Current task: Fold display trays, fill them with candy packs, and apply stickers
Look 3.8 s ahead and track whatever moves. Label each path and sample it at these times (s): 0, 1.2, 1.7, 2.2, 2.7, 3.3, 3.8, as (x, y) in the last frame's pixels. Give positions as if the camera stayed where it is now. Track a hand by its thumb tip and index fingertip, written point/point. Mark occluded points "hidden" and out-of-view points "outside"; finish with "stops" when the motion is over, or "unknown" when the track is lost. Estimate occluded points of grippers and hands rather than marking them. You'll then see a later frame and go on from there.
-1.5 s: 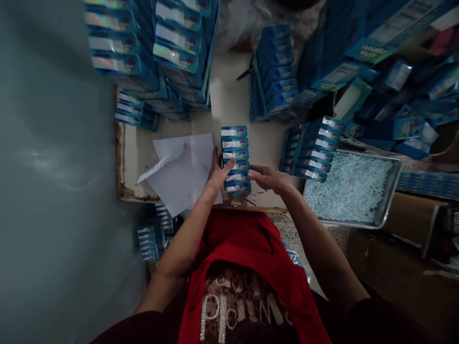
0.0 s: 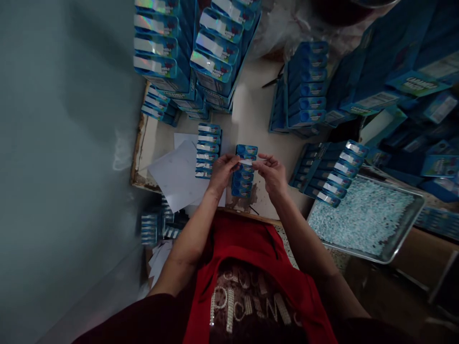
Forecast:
white sticker sheet: (174, 174) (174, 174) (174, 174) (175, 171) (131, 193) (125, 192) (183, 219)
small white sticker strip: (246, 162) (246, 149) (262, 156) stops
left hand: (241, 155)/(237, 159) (238, 145)/(237, 146) (180, 150)/(181, 150) (178, 167)/(172, 161) (117, 174)/(121, 176) (117, 217)/(127, 207) (175, 210)/(177, 208)
right hand: (252, 161)/(257, 156) (252, 150)/(257, 142) (242, 162)/(262, 145) (194, 154)/(216, 131) (193, 160)/(212, 138) (192, 174)/(197, 172) (201, 168)/(204, 157)

